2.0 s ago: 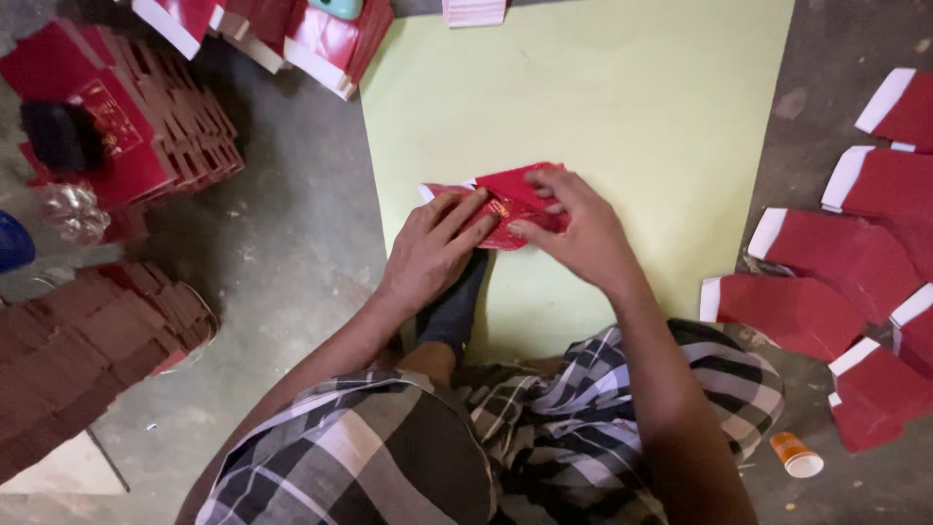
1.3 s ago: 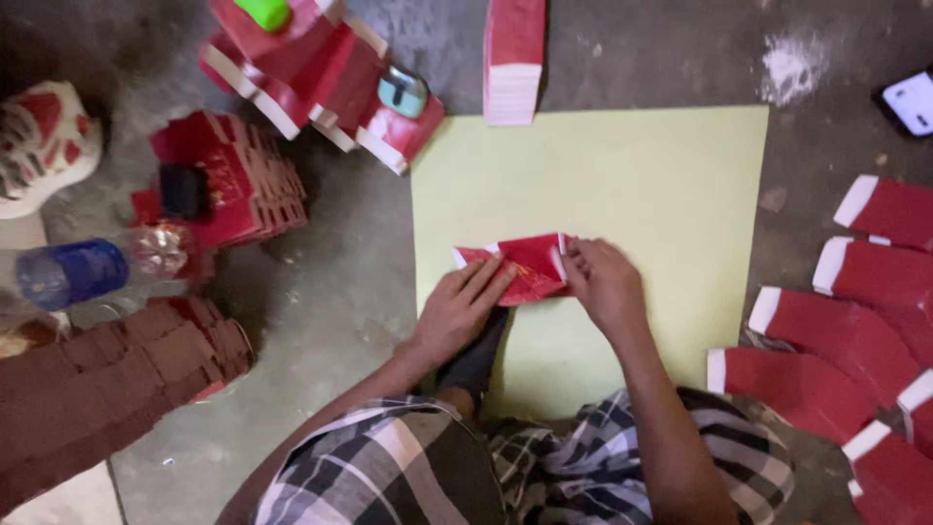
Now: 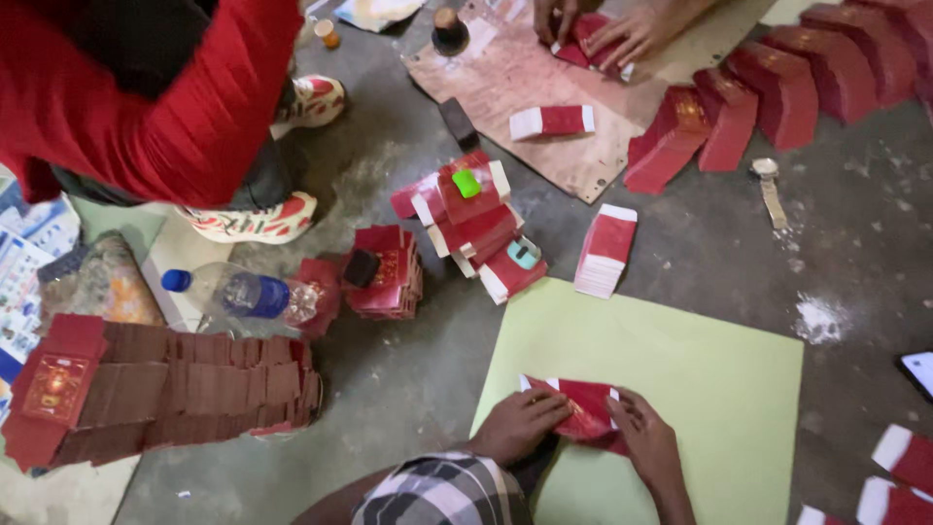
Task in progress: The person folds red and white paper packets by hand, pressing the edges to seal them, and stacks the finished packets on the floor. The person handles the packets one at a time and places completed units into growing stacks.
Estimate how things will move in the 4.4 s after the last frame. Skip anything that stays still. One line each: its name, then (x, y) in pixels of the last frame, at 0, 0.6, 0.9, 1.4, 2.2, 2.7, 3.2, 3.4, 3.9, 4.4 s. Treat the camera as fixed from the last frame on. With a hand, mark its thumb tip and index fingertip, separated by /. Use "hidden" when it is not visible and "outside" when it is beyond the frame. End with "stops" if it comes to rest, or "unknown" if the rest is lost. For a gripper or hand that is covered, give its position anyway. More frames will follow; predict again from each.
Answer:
fanned bunch of red paper packets: (579, 410) (582, 413) (581, 406) (580, 395) (578, 389) (580, 393) (576, 393) (575, 387) stops
left hand: (549, 429)/(571, 405) (547, 425)/(568, 401) (547, 422)/(571, 397) (545, 415)/(571, 388) (545, 409)/(570, 384) (545, 409)/(570, 384) (543, 408)/(565, 382) stops
right hand: (609, 407)/(617, 397) (606, 404)/(614, 397) (610, 401)/(614, 390) (608, 393)/(610, 383) (607, 390)/(614, 382) (601, 391)/(610, 380) stops

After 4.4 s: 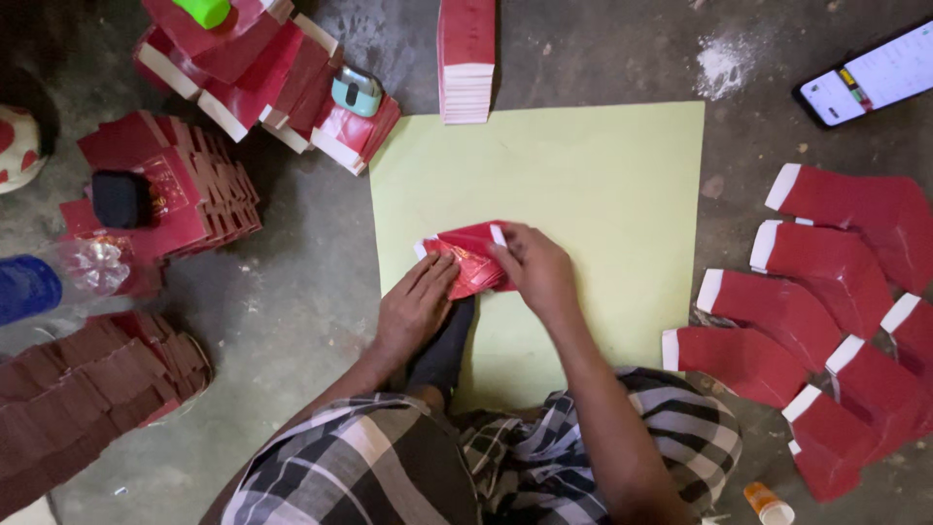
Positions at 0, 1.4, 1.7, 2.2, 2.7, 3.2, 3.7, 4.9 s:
fanned bunch of red paper packets: (472, 257) (474, 250) (473, 253) (472, 258) (470, 259) (487, 253) (494, 253) (537, 271)
left hand: (448, 291)/(456, 258) (448, 283)/(445, 253) (446, 283)/(442, 252) (445, 283)/(442, 251) (441, 278)/(439, 245) (468, 253)/(460, 217) (478, 260)/(471, 223) (530, 280)/(523, 233)
right hand: (501, 246)/(507, 231) (476, 247)/(482, 227) (489, 244)/(495, 228) (482, 250)/(492, 236) (480, 250)/(487, 237) (476, 291)/(476, 261) (490, 285)/(492, 257) (645, 293)/(650, 299)

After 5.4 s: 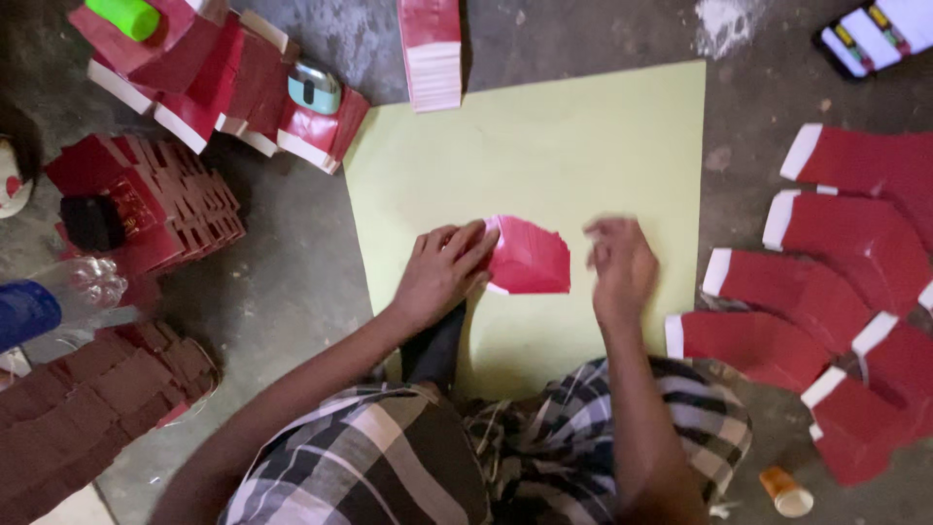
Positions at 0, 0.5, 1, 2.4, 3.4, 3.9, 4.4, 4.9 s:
fanned bunch of red paper packets: (513, 257) (520, 262) (513, 256) hidden (543, 339) stops
stack of red packets with white flaps: (432, 39) (444, 71) (426, 66) (537, 259) (536, 285) (527, 310) (541, 303) (542, 329)
left hand: (489, 280)/(494, 235) (422, 54)/(461, 41) (435, 53)/(461, 56) (539, 262)/(536, 239) (495, 354)/(503, 303) (483, 361)/(508, 323) (501, 363)/(521, 325) (527, 396)/(550, 355)
right hand: (629, 231)/(593, 237) (567, 243)/(567, 238) (552, 246)/(552, 239) (553, 263)/(544, 252) (536, 342)/(553, 348) (542, 388)/(532, 369) (562, 400)/(559, 370) (575, 414)/(578, 372)

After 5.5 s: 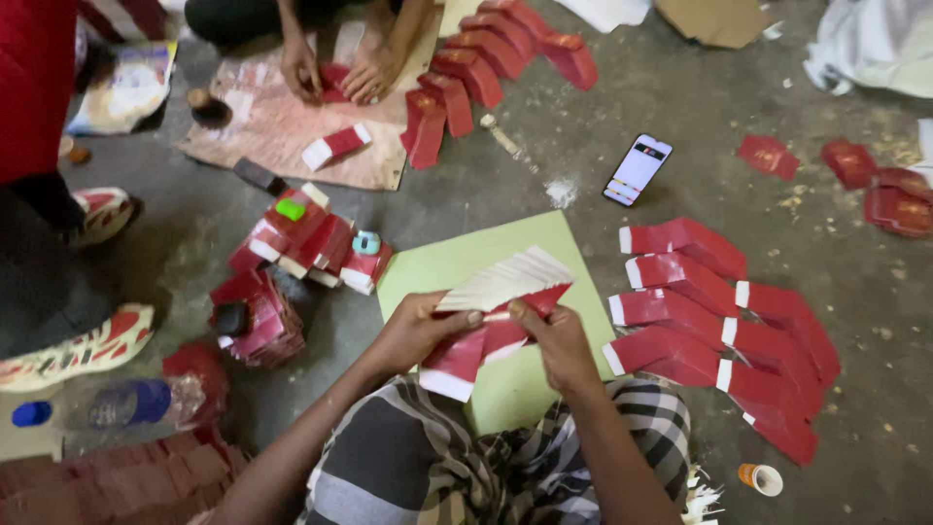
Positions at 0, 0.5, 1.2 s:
left hand: (475, 313)/(483, 303) (467, 321)/(473, 311) (463, 334)/(468, 329)
right hand: (502, 302)/(500, 308) (509, 305)/(519, 327) (511, 311)/(519, 326)

